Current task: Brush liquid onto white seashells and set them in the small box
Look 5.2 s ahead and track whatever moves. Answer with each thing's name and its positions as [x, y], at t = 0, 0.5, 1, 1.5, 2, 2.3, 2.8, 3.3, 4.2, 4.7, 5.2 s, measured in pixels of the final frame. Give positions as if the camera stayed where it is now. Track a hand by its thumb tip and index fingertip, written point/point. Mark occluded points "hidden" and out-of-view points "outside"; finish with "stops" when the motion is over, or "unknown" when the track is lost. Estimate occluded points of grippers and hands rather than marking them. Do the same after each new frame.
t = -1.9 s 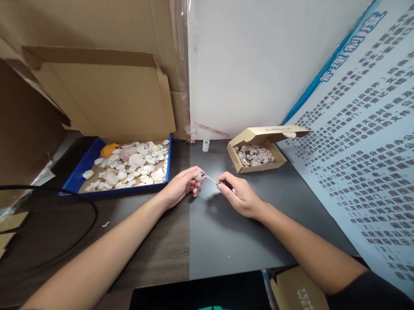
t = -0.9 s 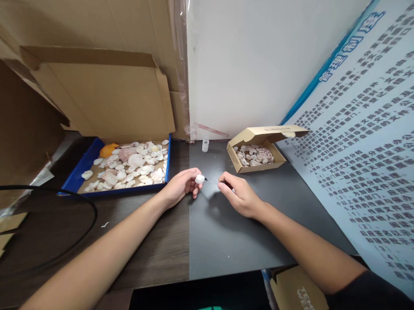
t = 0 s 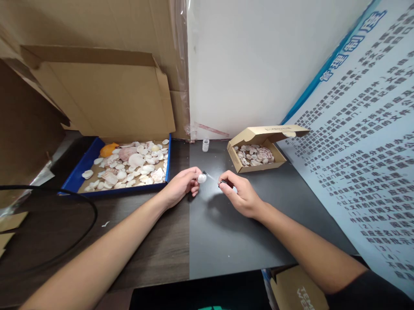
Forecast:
small bottle-cap brush: [222, 183] [220, 184] [219, 185] [223, 182] [219, 182] [220, 178] [211, 176] [216, 179] [218, 183] [217, 185] [217, 187]
right hand: [219, 184]/[221, 189] [216, 187]/[219, 190] [216, 188]/[220, 190] [216, 186]/[221, 190] [214, 188]/[220, 185] [218, 182]/[213, 177] [209, 181]/[207, 177] [214, 181]/[211, 179] [214, 186]/[212, 183] [213, 188]/[212, 185] [212, 190]/[212, 186]

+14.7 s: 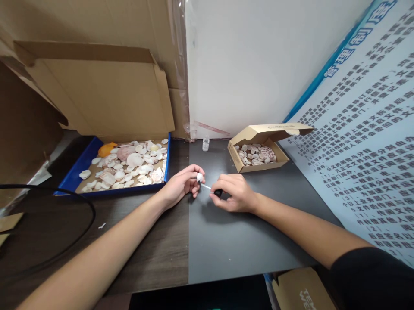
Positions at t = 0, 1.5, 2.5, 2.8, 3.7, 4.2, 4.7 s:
small bottle-cap brush: [217, 191] [219, 184] stops
right hand: [211, 193]/[213, 194] [213, 188]/[214, 188] [213, 189]/[215, 189] [214, 187]/[216, 189] [215, 186]/[219, 190] [215, 185]/[218, 188] [213, 186]/[215, 186]

